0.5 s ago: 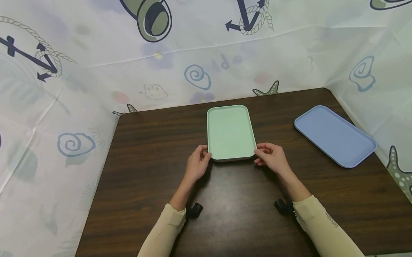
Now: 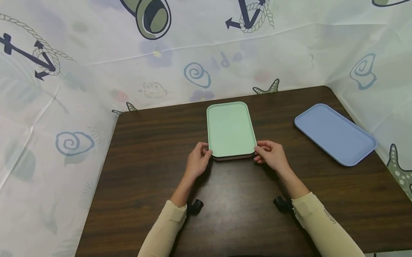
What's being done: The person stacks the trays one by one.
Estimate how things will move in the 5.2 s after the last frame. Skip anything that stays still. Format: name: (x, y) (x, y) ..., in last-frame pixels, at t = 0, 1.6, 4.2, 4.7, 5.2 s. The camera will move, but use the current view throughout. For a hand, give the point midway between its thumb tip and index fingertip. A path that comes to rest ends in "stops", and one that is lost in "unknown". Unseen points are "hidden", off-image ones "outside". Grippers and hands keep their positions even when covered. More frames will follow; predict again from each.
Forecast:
blue tray: (335, 134) (335, 134) hidden (334, 138) (332, 145)
left hand: (205, 148) (210, 160) (313, 159) (311, 158) (303, 156)
right hand: (250, 145) (289, 151) unknown

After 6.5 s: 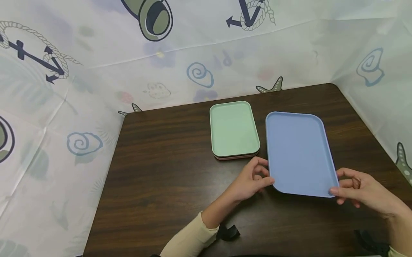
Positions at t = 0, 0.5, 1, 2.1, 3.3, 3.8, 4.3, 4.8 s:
blue tray: (299, 153) (258, 163) (240, 168) (238, 159) (236, 146) (236, 141) (235, 138) (236, 134)
left hand: (266, 172) (228, 187) (211, 191) (210, 179) (209, 165) (209, 160) (209, 155) (208, 151)
right hand: (325, 184) (287, 188) (266, 192) (261, 181) (256, 165) (255, 159) (254, 154) (253, 149)

